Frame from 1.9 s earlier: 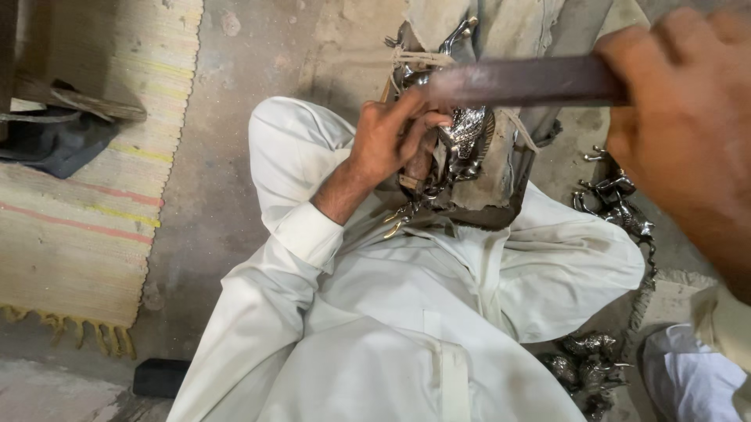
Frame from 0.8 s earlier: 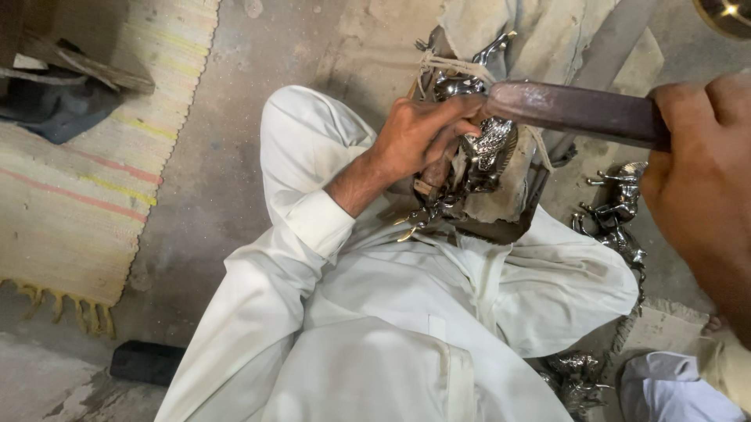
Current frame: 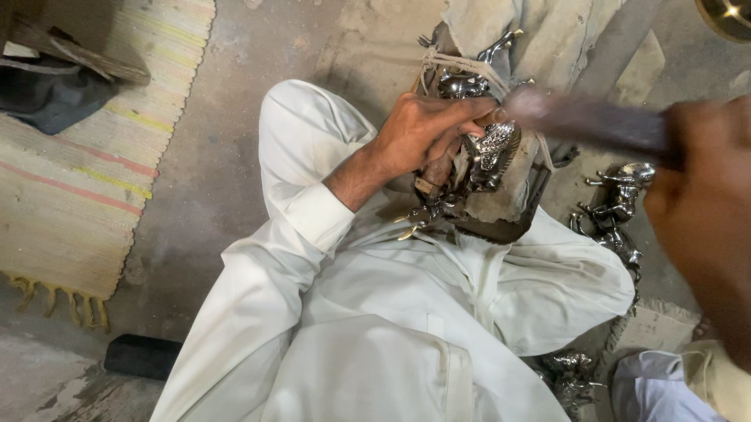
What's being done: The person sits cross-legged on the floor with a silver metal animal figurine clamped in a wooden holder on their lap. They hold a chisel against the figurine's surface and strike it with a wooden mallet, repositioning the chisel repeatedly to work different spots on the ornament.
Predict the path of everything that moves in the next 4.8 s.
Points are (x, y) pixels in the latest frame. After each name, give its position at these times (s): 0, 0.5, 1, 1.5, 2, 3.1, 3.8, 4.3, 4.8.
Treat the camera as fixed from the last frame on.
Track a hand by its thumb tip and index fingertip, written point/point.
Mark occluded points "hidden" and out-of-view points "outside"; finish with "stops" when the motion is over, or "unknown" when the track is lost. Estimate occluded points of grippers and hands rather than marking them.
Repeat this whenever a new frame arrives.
dark wooden mallet stick: (663, 138) (647, 154) (640, 144) (663, 142) (623, 158) (626, 168) (632, 121) (670, 109) (659, 114)
small brown chisel: (490, 117) (474, 91) (481, 116) (483, 118) (477, 125) (470, 114) (467, 112) (473, 110) (476, 111)
left hand: (469, 129)/(500, 95) (467, 109)/(480, 73) (465, 129)/(489, 103) (459, 139)/(482, 104) (461, 141)/(485, 111) (473, 128)/(479, 99) (470, 127)/(468, 93) (468, 124)/(469, 96) (456, 129)/(473, 94)
right hand: (670, 170)/(679, 127) (612, 168)/(629, 141) (651, 166)/(652, 131) (629, 153)/(645, 121) (636, 187)/(634, 151) (599, 176)/(612, 151) (644, 138)/(640, 118) (653, 139)/(653, 113) (650, 128)/(656, 100)

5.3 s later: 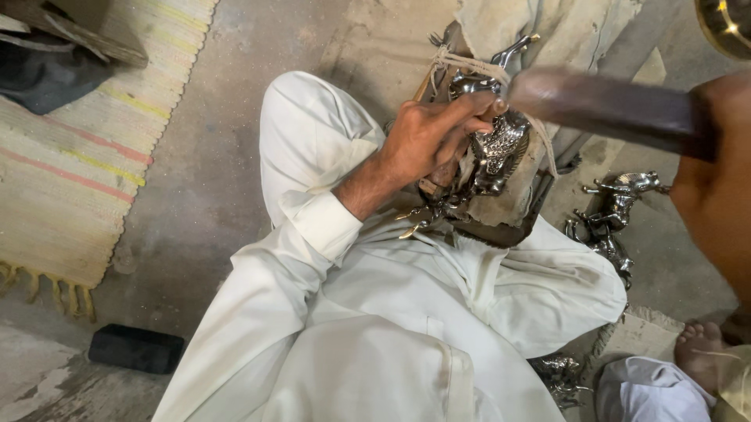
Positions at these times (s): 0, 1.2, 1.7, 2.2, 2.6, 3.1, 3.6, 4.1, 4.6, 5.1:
dark wooden mallet stick: (686, 122) (694, 115) (729, 84) (721, 88) (710, 74) (724, 43) (716, 58) (705, 77) (652, 188) (559, 241)
small brown chisel: (493, 111) hidden (487, 113) (489, 110) (491, 107) (494, 104) (495, 100) (457, 71) (418, 41) (515, 14)
left hand: (460, 128)/(488, 94) (486, 123)/(485, 111) (483, 123)/(491, 95) (486, 118)/(498, 89) (496, 124)/(488, 90) (498, 123)/(490, 89) (496, 123)/(492, 83) (497, 125)/(492, 86) (434, 69)/(427, 29) (517, 57)/(529, 5)
right hand: (695, 148)/(691, 130) (680, 132)/(685, 91) (742, 108)/outside (734, 101)/(725, 71) (730, 81)/(733, 54) (746, 84)/(724, 25) (739, 90)/(727, 44) (725, 100)/(729, 50) (630, 185)/(622, 180) (543, 217)/(542, 218)

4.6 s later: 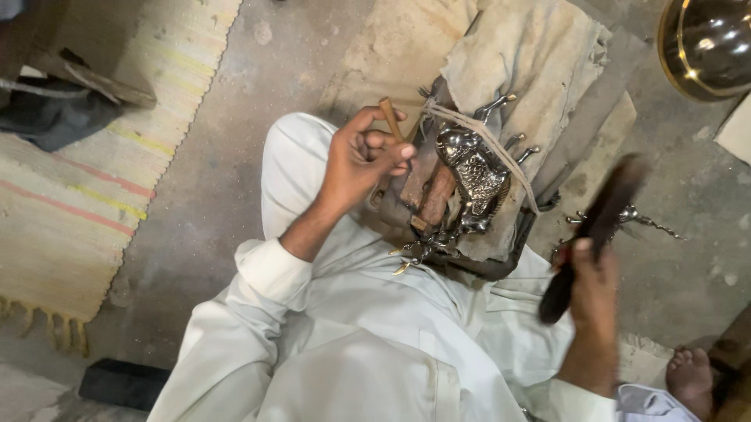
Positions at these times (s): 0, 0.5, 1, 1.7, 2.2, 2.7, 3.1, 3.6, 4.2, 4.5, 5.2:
dark wooden mallet stick: (594, 237) (524, 279) (530, 275) (606, 145) (664, 115) (674, 106) (676, 115) (680, 112) (674, 133) (602, 185) (546, 258)
small brown chisel: (394, 127) (466, 115) (483, 130) (473, 132) (470, 134) (476, 130) (478, 133) (479, 132) (475, 130) (422, 97) (506, 189)
left hand: (408, 148)/(402, 117) (469, 148)/(477, 107) (487, 150)/(491, 114) (478, 150)/(474, 114) (471, 147)/(467, 123) (473, 146)/(472, 115) (479, 151)/(478, 115) (474, 147)/(477, 112) (475, 144)/(476, 112) (436, 125)/(428, 89) (487, 190)/(519, 181)
right hand: (576, 235)/(572, 228) (510, 258)/(510, 258) (515, 256)/(514, 257) (582, 149)/(609, 139) (660, 132)/(663, 97) (662, 125)/(683, 100) (683, 145)/(695, 106) (699, 153)/(710, 117) (682, 154)/(697, 134) (578, 210)/(599, 197) (516, 266)/(543, 259)

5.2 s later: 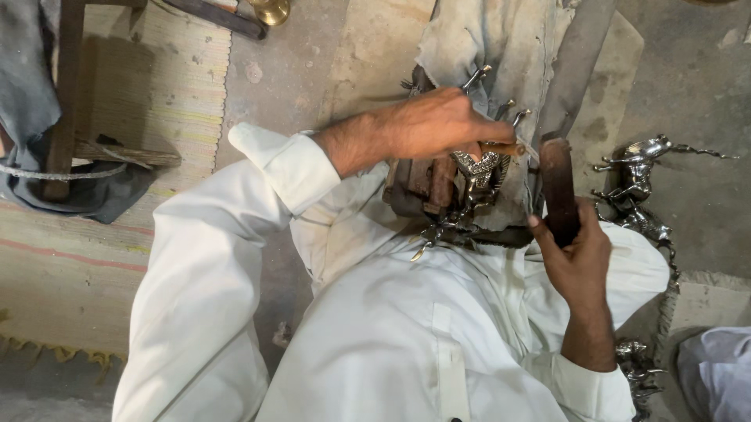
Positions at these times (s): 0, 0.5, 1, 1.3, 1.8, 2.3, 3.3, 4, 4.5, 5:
dark wooden mallet stick: (561, 205) (576, 205) (611, 202) (571, 203) (602, 204) (568, 204) (546, 198) (589, 194) (621, 198) (632, 187)
small brown chisel: (498, 149) (497, 151) (498, 149) (496, 149) (497, 149) (494, 132) (508, 66) (539, 130) (530, 142) (533, 139)
engraved silver antelope figurine: (479, 164) (479, 164) (479, 164) (479, 164) (479, 164) (479, 164) (520, 136) (526, 148) stops
left hand: (481, 154)/(507, 139) (465, 146)/(500, 137) (467, 146)/(502, 133) (463, 141)/(507, 131) (467, 149)/(499, 138) (478, 147)/(497, 122) (515, 89)/(514, 59) (519, 146)/(550, 115) (496, 148)/(537, 130) (499, 143)/(546, 125)
right hand: (533, 220)/(559, 207) (567, 226)/(592, 192) (573, 215)/(604, 206) (566, 220)/(580, 199) (573, 210)/(603, 197) (555, 227)/(576, 212) (508, 203)/(515, 209) (561, 206)/(565, 194) (605, 210)/(631, 186) (619, 203)/(636, 177)

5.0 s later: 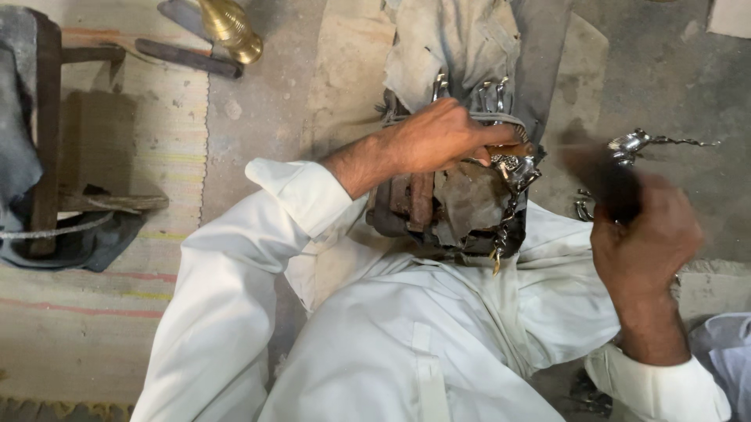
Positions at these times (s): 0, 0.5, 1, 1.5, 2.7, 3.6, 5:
dark wooden mallet stick: (616, 191) (614, 190) (680, 197) (633, 184) (645, 184) (665, 144) (658, 148)
small brown chisel: (507, 150) (510, 149) (503, 147) (502, 142) (507, 144) (494, 132) (496, 134)
left hand: (473, 156)/(517, 135) (481, 157)/(517, 133) (485, 162)/(517, 131) (474, 162)/(510, 128) (461, 151)/(511, 127) (488, 153)/(495, 115) (481, 151)/(491, 120)
right hand: (606, 208)/(619, 181) (608, 196)/(632, 179) (623, 204)/(645, 192) (609, 195)/(638, 185) (630, 207)/(642, 186) (620, 163)/(641, 159) (645, 169)/(654, 148)

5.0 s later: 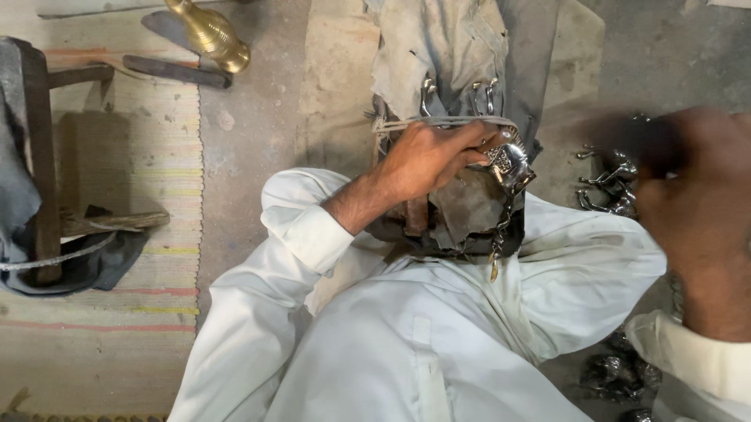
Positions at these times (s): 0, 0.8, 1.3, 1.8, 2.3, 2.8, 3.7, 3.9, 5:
dark wooden mallet stick: (657, 147) (655, 86) (663, 82) (659, 62) (656, 87) (658, 98) (676, 32) (674, 20) (694, 1)
small brown chisel: (493, 142) (481, 121) (481, 116) (483, 116) (483, 113) (464, 105) (486, 97) stops
left hand: (479, 159)/(487, 128) (485, 137)/(476, 105) (486, 136)/(474, 105) (486, 133)/(473, 103) (487, 132)/(480, 98) (474, 126)/(463, 89) (498, 115)/(478, 91) (496, 116)/(476, 92) (501, 115)/(480, 86)
right hand: (645, 167)/(652, 147) (626, 109)/(646, 88) (642, 99)/(650, 74) (648, 93)/(650, 65) (656, 97)/(656, 70) (644, 122)/(660, 95) (647, 63)/(634, 18) (657, 58)/(646, 12) (661, 34)/outside

